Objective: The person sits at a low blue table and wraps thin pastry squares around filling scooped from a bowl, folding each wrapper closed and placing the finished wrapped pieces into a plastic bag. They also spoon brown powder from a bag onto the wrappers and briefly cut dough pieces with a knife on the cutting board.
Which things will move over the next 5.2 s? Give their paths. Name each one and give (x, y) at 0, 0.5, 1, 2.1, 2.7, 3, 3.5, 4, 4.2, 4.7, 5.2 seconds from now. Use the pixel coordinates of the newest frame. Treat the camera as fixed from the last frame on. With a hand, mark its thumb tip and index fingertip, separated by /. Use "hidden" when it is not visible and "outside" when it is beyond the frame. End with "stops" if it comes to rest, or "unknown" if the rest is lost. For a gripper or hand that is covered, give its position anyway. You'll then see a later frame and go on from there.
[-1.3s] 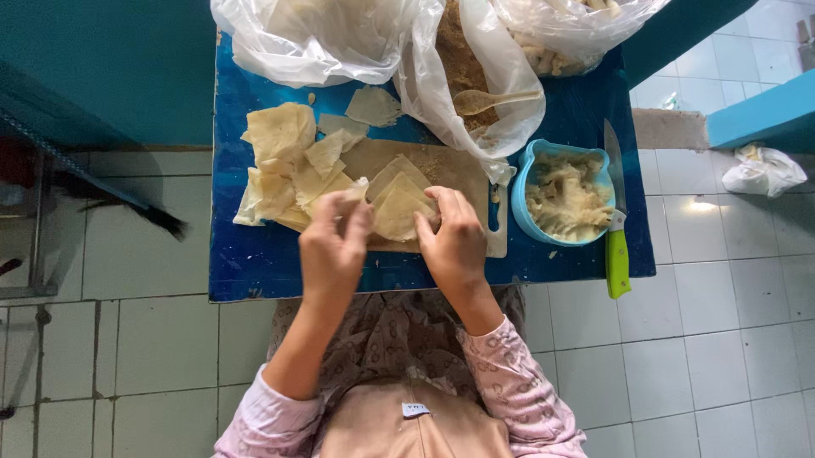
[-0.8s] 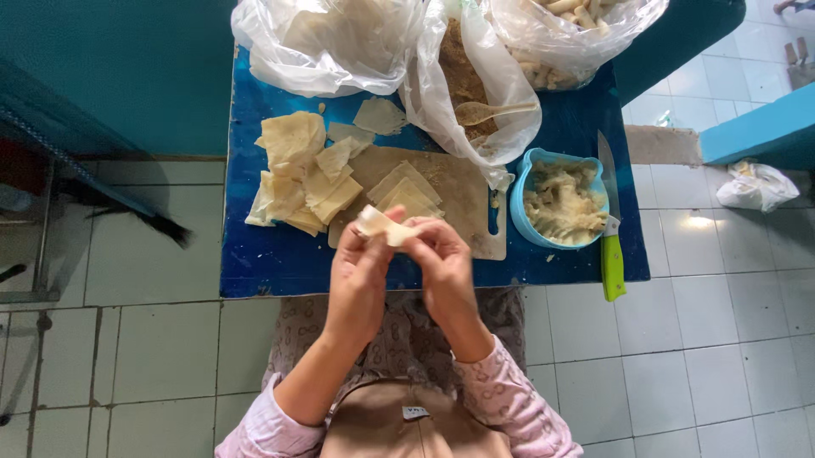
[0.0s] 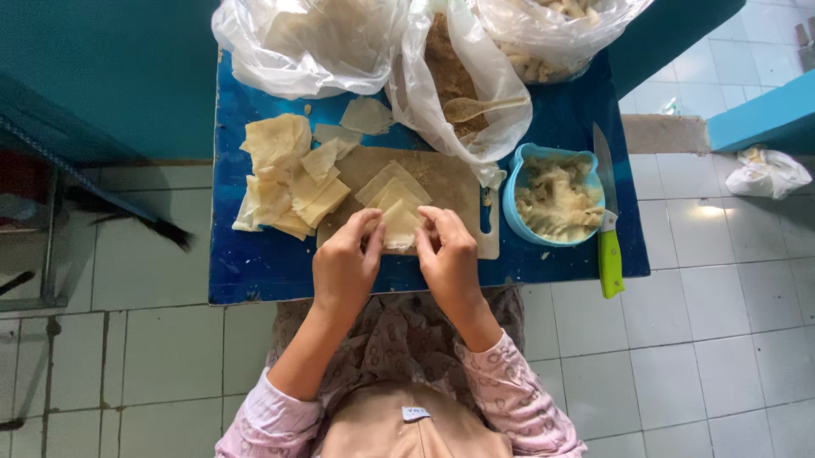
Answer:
left hand: (383, 227)/(377, 212) (378, 228)/(358, 205) (365, 229)/(356, 214) (380, 239)/(383, 220) (379, 237)/(382, 218) (372, 223)/(371, 201) (376, 215)/(380, 200) (378, 222)/(381, 199) (379, 220)/(382, 200) (373, 211)/(377, 189) (377, 244)/(363, 239)
right hand: (420, 229)/(421, 209) (527, 242)/(543, 220) (513, 244)/(521, 227) (446, 216)/(394, 191) (522, 235)/(530, 221) (521, 226)/(525, 212) (431, 212)/(399, 171) (449, 191)/(408, 162) (444, 191)/(408, 159) (493, 133)/(484, 120) (507, 125)/(504, 117)

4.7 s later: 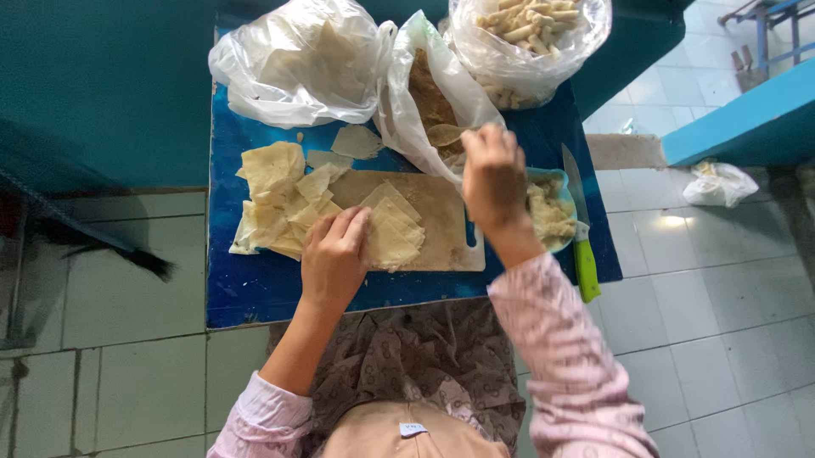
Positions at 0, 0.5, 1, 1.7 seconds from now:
left hand: (361, 232)/(364, 211) (366, 263)/(353, 259) stops
right hand: (470, 156)/(461, 144) (481, 148)/(478, 142) (478, 128)/(476, 125) (489, 128)/(481, 130)

